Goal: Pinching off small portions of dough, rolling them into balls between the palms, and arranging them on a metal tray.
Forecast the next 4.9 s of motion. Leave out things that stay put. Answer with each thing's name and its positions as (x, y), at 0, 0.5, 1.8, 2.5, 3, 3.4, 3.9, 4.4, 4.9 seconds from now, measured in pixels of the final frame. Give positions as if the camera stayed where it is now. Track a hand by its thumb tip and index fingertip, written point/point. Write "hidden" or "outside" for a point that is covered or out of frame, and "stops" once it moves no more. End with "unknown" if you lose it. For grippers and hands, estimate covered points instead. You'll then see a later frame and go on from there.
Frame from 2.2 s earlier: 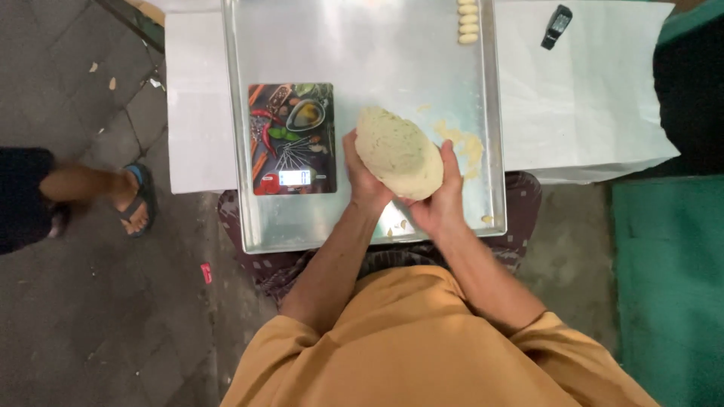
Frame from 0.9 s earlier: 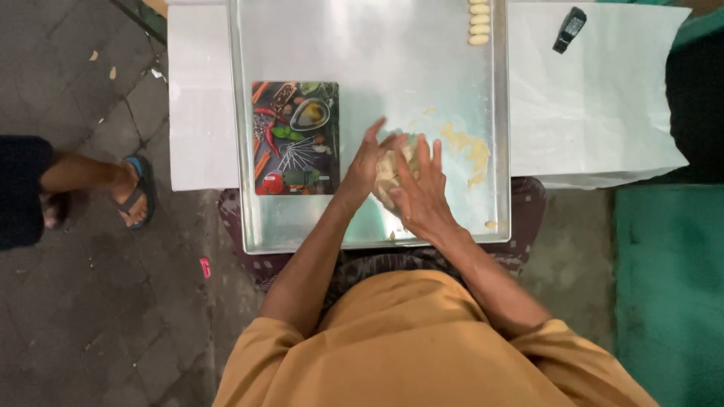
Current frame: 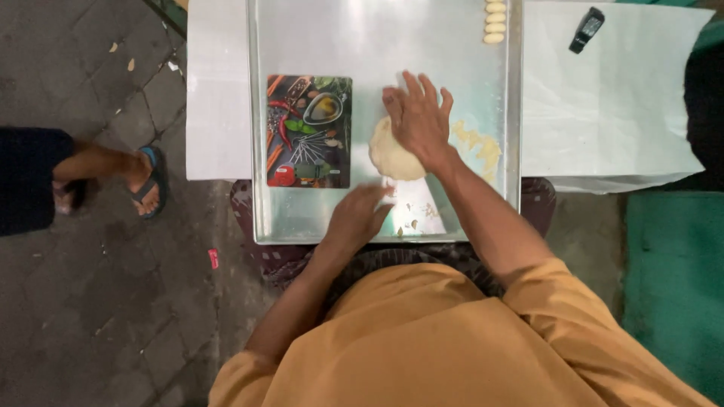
large lump of dough: (395, 153) (395, 193) (401, 139) (406, 87) (399, 100) (409, 160) (405, 76) (402, 147) (400, 97)
left hand: (390, 205)/(391, 184) (359, 244)/(361, 242) (360, 243)/(360, 247) (352, 242)/(361, 241) (351, 244)/(361, 241) (355, 240)/(360, 241) (353, 244)/(364, 240) (352, 240)/(360, 239) (358, 238)/(360, 245)
right hand: (392, 96)/(388, 95) (385, 220)/(395, 177) (372, 96)/(388, 48) (388, 68)/(404, 30) (374, 106)/(393, 67) (387, 222)/(398, 181) (385, 24)/outside (382, 200)/(395, 153) (391, 70)/(406, 37)

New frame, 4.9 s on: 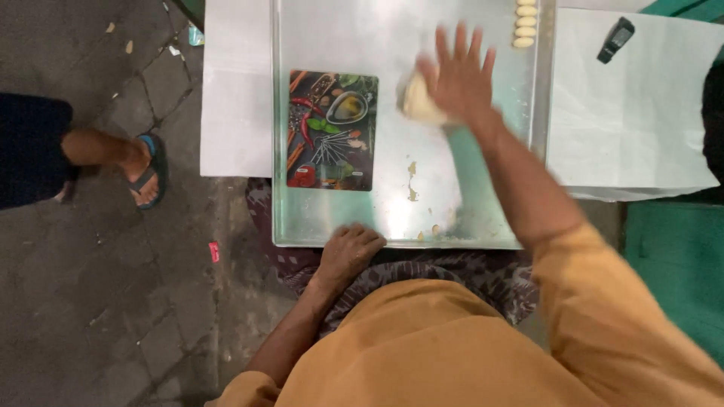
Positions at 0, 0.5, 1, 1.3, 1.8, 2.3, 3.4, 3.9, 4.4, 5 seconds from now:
large lump of dough: (430, 98) (425, 118) (433, 174) (436, 172) (439, 168) (438, 167) (433, 171) stops
small piece of dough: hidden hidden hidden hidden hidden (494, 193) (332, 119) stops
left hand: (378, 243)/(380, 249) (377, 242)/(378, 246) (387, 247)/(385, 242) (441, 211)/(447, 198) (454, 192)/(462, 176) (460, 193)/(464, 172) (329, 111)/(327, 117) (264, 130)/(264, 115) (250, 148)/(250, 135) (280, 143)/(281, 132)
right hand: (420, 70)/(438, 35) (414, 126)/(427, 83) (455, 208)/(447, 188) (464, 187)/(469, 167) (475, 193)/(477, 184) (506, 198)/(506, 186) (476, 185)/(469, 181) (475, 187)/(480, 178) (463, 195)/(473, 191) (464, 198)/(471, 192)

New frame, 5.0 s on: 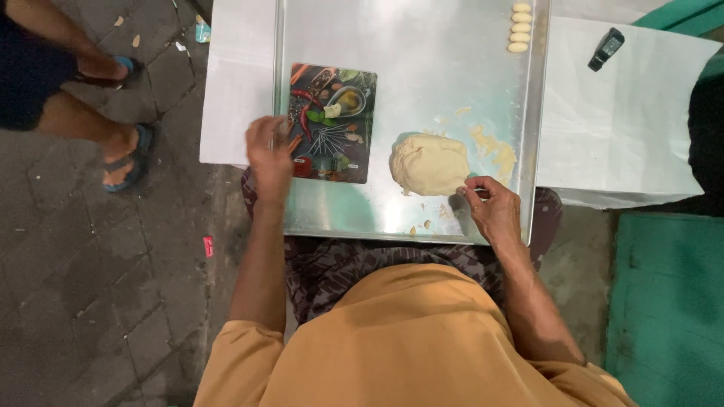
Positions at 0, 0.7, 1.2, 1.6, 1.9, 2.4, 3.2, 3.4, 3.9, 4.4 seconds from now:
small piece of dough: (331, 111) (423, 192) (413, 204) (384, 185) (350, 114) (337, 118) (337, 118) (337, 118) (337, 117) (414, 195)
left hand: (285, 130)/(287, 118) (424, 198)/(430, 182) (419, 212)/(424, 196) (399, 188)/(396, 178) (354, 114)/(346, 106) (275, 120)/(277, 102) (268, 124)/(275, 108) (274, 122)/(280, 108) (346, 122)/(334, 101) (420, 199)/(424, 189)
right hand: (461, 192)/(469, 186) (433, 195)/(422, 184) (418, 208)/(422, 199) (436, 189)/(430, 184) (443, 173)/(450, 170) (491, 171)/(485, 159) (481, 171)/(476, 162) (481, 171)/(476, 162) (485, 170)/(480, 161) (420, 191)/(419, 180)

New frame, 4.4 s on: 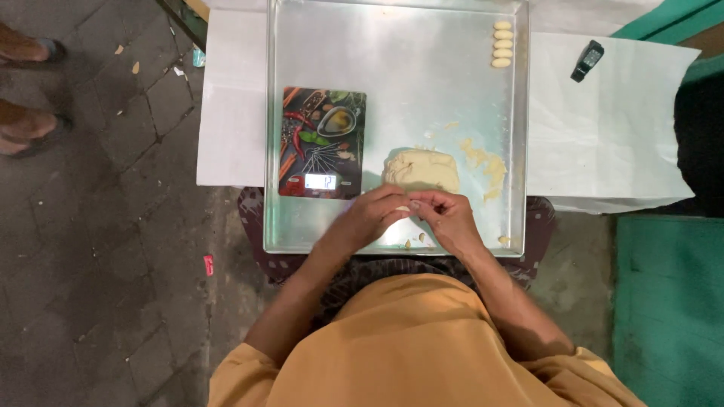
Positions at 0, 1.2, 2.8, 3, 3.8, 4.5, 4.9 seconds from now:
left hand: (409, 213)/(413, 203) (396, 205)/(399, 187) (299, 198)/(301, 144) (314, 205)/(322, 128) (348, 241)/(385, 151) (352, 173)/(398, 132) (354, 239)/(364, 159)
right hand: (409, 205)/(408, 194) (442, 191)/(451, 172) (357, 184)/(354, 134) (364, 293)/(372, 214) (375, 322)/(366, 244) (372, 220)/(383, 129) (356, 220)/(376, 129)

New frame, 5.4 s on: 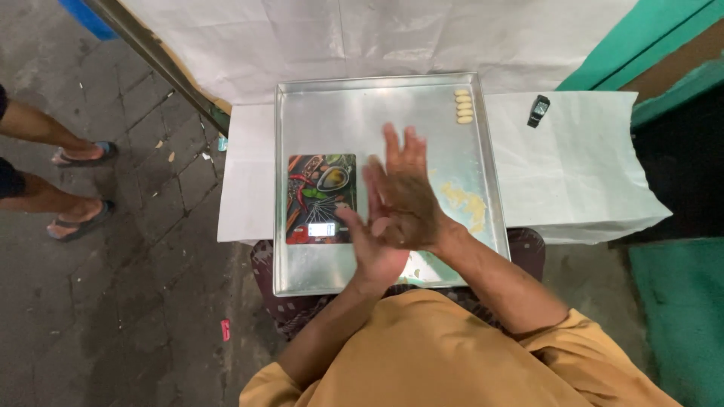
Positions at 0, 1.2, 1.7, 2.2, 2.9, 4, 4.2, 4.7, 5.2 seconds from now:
left hand: (330, 205)/(362, 156) (314, 223)/(347, 169) (313, 227)/(338, 170) (321, 217)/(352, 173) (314, 212)/(343, 154) (330, 217)/(361, 166) (317, 211)/(348, 154) (326, 236)/(334, 164) (340, 258)/(330, 202)
right hand: (364, 239)/(373, 163) (353, 338)/(314, 266) (343, 333)/(315, 258) (338, 297)/(319, 242) (348, 265)/(342, 193) (329, 265)/(345, 204) (352, 287)/(341, 225) (350, 301)/(336, 200) (365, 292)/(358, 203)

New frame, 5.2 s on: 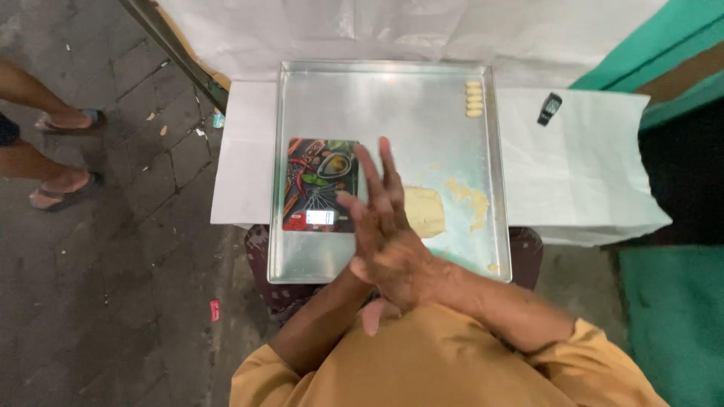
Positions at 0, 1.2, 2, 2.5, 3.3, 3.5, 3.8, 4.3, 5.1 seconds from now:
small piece of dough: hidden hidden hidden hidden (448, 164) (486, 125) (478, 117) stops
left hand: (349, 254)/(342, 196) (326, 197)/(375, 162) (346, 192)/(375, 195) (347, 183)/(380, 179) (321, 194)/(351, 168) (292, 213)/(316, 186) (273, 222)/(292, 196) (280, 219)/(297, 192) (391, 225)/(392, 208)
right hand: (371, 289)/(369, 196) (347, 178)/(343, 151) (352, 199)/(349, 139) (366, 195)/(361, 126) (443, 174)/(444, 164) (483, 135)/(486, 126) (483, 125)/(483, 120) (479, 124)/(481, 115) (452, 202)/(449, 198)

